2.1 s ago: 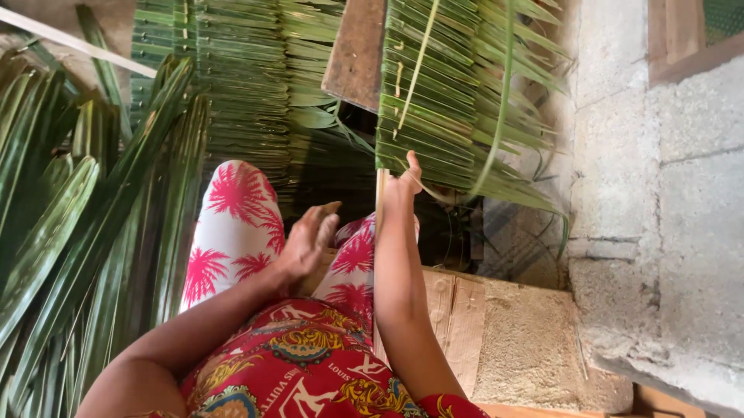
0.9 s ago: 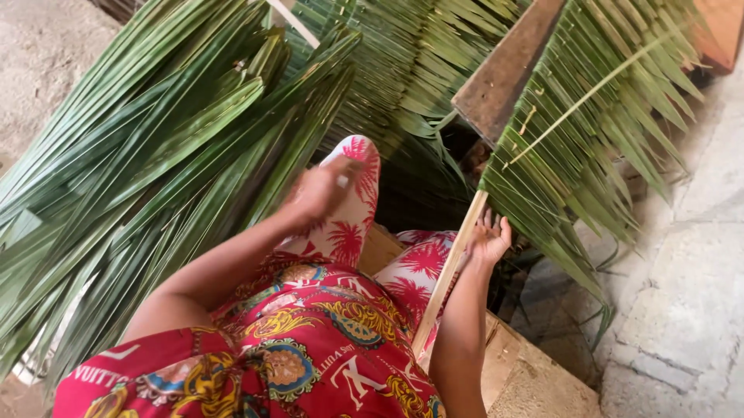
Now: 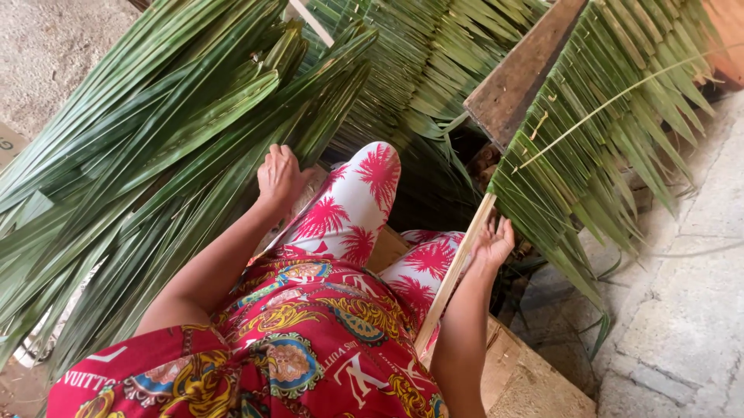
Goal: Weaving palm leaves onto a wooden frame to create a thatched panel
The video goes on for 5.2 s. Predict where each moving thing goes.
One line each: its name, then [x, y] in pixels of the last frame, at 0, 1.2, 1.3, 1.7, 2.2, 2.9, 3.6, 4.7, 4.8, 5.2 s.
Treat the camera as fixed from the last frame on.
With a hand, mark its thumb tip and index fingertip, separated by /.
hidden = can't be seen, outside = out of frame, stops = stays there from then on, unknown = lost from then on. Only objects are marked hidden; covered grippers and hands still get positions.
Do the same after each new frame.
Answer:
pair of long green palm leaves: hidden [310, 144] [313, 144] [307, 149] [303, 162] [297, 165] [297, 172] [249, 201] [198, 191] [288, 108]
left hand: [313, 175]/[287, 159] [293, 158]/[298, 148] [292, 162]/[298, 153] [300, 153]/[306, 156] [307, 166]/[306, 156] [306, 162]/[295, 141] [303, 169]/[297, 146] [302, 156]/[287, 133] [306, 174]/[286, 127] [372, 195]/[373, 153]
right hand: [510, 218]/[505, 217] [333, 133]/[338, 110] [331, 134]/[335, 109] [323, 136]/[332, 120] [325, 147]/[331, 131] [332, 140]/[336, 143] [333, 142]/[337, 145] [357, 128]/[369, 135] [380, 138]/[383, 147] [435, 164]/[419, 166]

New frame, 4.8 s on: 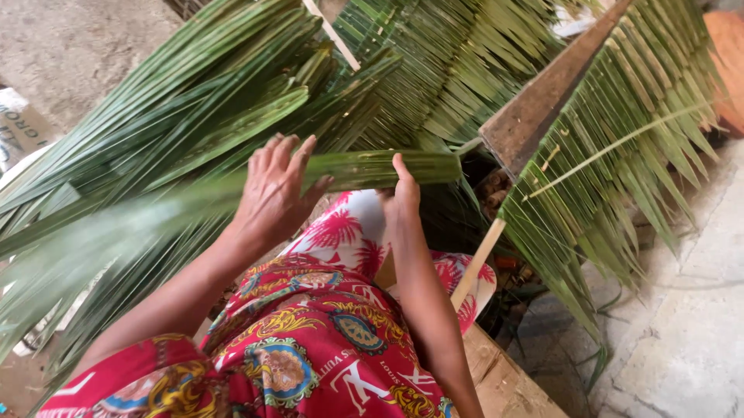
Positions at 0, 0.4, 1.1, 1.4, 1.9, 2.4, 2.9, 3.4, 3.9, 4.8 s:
palm thatch panel on wooden slat: [604, 151] [604, 151] [588, 183] [590, 175] [603, 186] [589, 191] stops
pair of long green palm leaves: [221, 195] [316, 119] [436, 141] [438, 136] [412, 128] [425, 147] [425, 146] [413, 148] [486, 209] [533, 245]
left hand: [328, 182]/[312, 137] [394, 204]/[398, 163] [476, 259]/[470, 252] [491, 242]/[485, 239] [490, 244]/[479, 241] [508, 231]/[523, 213] [507, 226]/[519, 210] [479, 197]/[474, 196] [503, 213]/[484, 206] [506, 201]/[494, 202]
right hand: [396, 152]/[397, 161] [450, 178]/[434, 180] [541, 284]/[529, 280] [545, 273]/[534, 270] [542, 244]/[532, 250] [543, 231]/[531, 237] [532, 222]/[509, 225] [517, 216]/[507, 226] [507, 217]/[496, 225] [569, 260]/[525, 253]

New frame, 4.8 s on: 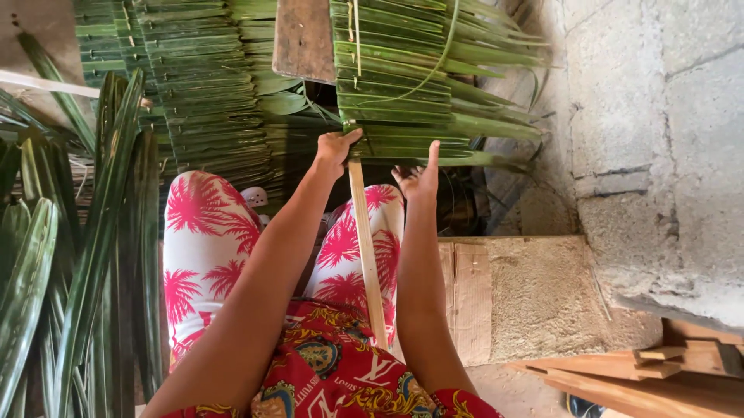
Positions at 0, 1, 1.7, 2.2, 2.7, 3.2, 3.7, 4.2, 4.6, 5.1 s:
palm thatch panel on wooden slat: [399, 64] [392, 59] [385, 54] [387, 51] [392, 62] [393, 63] [395, 65] [393, 68] [399, 65] [391, 68]
thin pale green stitching strip: [448, 49] [448, 49] [448, 49] [448, 49] [448, 49] [448, 49] [448, 49] [448, 49] [448, 49] [464, 19]
left hand: [361, 128]/[355, 136] [340, 153]/[353, 162] [337, 148]/[348, 162] [334, 149]/[346, 164] [337, 143]/[361, 161] [322, 129]/[349, 148] [348, 116]/[350, 130] [348, 118]/[347, 130] [349, 114]/[338, 112] [355, 70]/[348, 67]
right hand: [439, 139]/[414, 157] [418, 139]/[420, 154] [414, 140]/[419, 155] [416, 142]/[419, 156] [416, 126]/[422, 145] [416, 118]/[420, 136] [419, 118]/[418, 137] [394, 117]/[394, 145] [368, 109]/[372, 138] [364, 131]/[363, 145]

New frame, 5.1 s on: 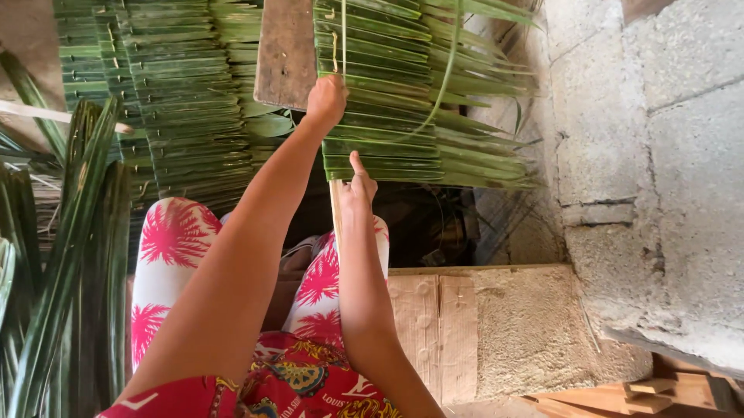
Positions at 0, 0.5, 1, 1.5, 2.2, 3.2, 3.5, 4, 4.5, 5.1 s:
thin pale green stitching strip: [451, 58] [497, 149] [464, 140] [494, 162] [441, 142] [462, 111] [472, 94] [453, 82] [442, 98] [350, 67]
left hand: [346, 92]/[339, 89] [345, 129]/[338, 129] [347, 137]/[340, 135] [346, 137]/[339, 133] [325, 197]/[323, 195] [333, 172]/[337, 171] [337, 172]/[338, 169] [333, 170]/[338, 173] [347, 157]/[341, 157] outside
right hand: [355, 151]/[353, 164] [349, 148]/[356, 151] [347, 142]/[354, 146] [351, 134]/[355, 159] [349, 134]/[366, 164] [350, 135]/[361, 159] [346, 135]/[361, 161] [345, 135]/[359, 164] [352, 147]/[354, 162] [353, 142]/[358, 159]

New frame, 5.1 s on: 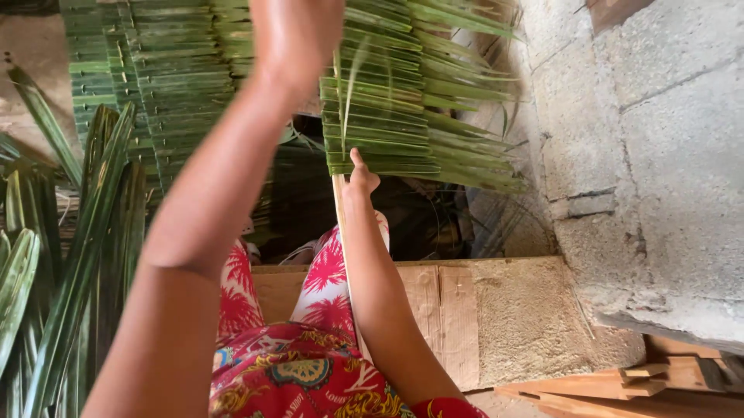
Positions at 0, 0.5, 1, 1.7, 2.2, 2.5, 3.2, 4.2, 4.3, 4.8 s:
palm thatch panel on wooden slat: [381, 88] [379, 88] [378, 89] [377, 90] [375, 85] [376, 87] [380, 84] [373, 76] [373, 79] [371, 52]
thin pale green stitching strip: [358, 64] [376, 61] [355, 90] [354, 92] [375, 43] [368, 51] [428, 111] [329, 30] stops
left hand: outside [349, 42]/[338, 49] [348, 113]/[344, 111] [333, 154]/[344, 140] [370, 159]/[374, 153] [360, 145]/[377, 118] [392, 277]/[392, 280] [338, 275]/[329, 231] [308, 266]/[306, 237] [281, 248]/[284, 251]
right hand: [354, 142]/[358, 159] [352, 143]/[361, 165] [348, 143]/[358, 167] [353, 146]/[355, 162] [359, 145]/[357, 160] [360, 141]/[361, 161] [357, 138]/[360, 156] [369, 135]/[369, 154] [371, 136]/[371, 154] [373, 145]/[372, 165]

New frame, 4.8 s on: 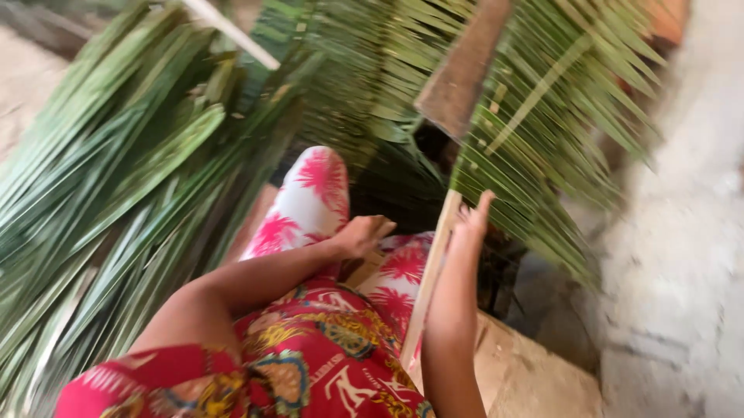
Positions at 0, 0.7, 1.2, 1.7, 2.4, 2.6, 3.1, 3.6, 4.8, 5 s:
palm thatch panel on wooden slat: [541, 110] [547, 116] [541, 109] [549, 100] [547, 97] [547, 98] [550, 98] [546, 96] [512, 94] [512, 95]
long dark green palm leaf: hidden hidden [98, 195] [98, 195] [99, 187] [108, 185] [128, 196] hidden hidden hidden
long green palm leaf: hidden hidden hidden hidden hidden hidden [54, 137] [63, 138] [52, 164] [52, 164]
left hand: [385, 231]/[382, 234] [303, 181]/[303, 178] [263, 173]/[253, 168] [228, 145]/[218, 140] [161, 129]/[126, 109] [185, 134]/[160, 120] [120, 108]/[90, 90] [113, 102]/[83, 77] [149, 141]/[103, 113] [159, 155]/[123, 120]
right hand: [494, 188]/[474, 203] [490, 211]/[477, 209] [484, 206]/[475, 206] [485, 208]/[479, 210] [479, 207]/[473, 207] [480, 207]/[474, 207] [483, 209]/[475, 204] [483, 212]/[475, 207] [424, 212]/[419, 209] [425, 213]/[421, 210]

